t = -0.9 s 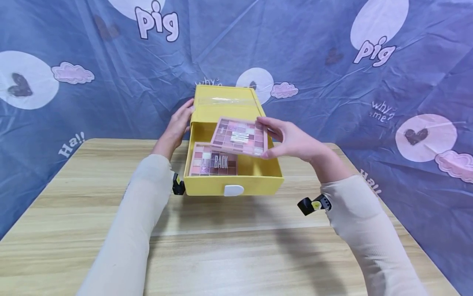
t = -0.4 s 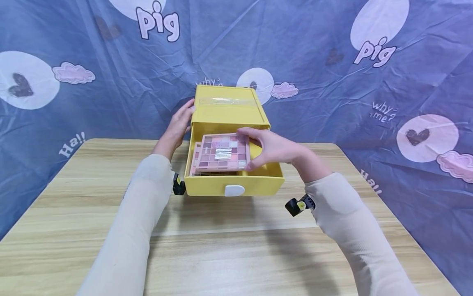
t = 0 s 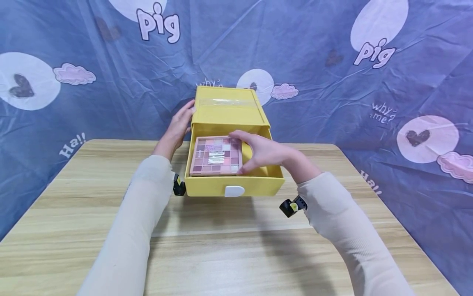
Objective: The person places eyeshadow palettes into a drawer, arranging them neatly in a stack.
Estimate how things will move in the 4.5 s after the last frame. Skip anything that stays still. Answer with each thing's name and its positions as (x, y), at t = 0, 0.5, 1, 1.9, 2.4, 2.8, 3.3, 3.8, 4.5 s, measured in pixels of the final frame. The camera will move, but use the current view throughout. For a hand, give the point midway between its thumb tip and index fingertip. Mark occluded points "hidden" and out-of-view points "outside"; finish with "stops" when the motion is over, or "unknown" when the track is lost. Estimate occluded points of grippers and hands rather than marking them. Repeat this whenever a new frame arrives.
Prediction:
pink eyeshadow palette with multicolored squares: (217, 156) (215, 158) (216, 159) (216, 159) (216, 159) (216, 159) (216, 159) (216, 155) (215, 141)
yellow drawer with white handle: (234, 168) (234, 168) (234, 168) (234, 168) (234, 168) (234, 168) (234, 168) (234, 163) (233, 150)
right hand: (236, 155) (236, 156) (246, 142) (259, 209) (246, 209) (240, 203) (240, 200) (239, 192) (239, 174)

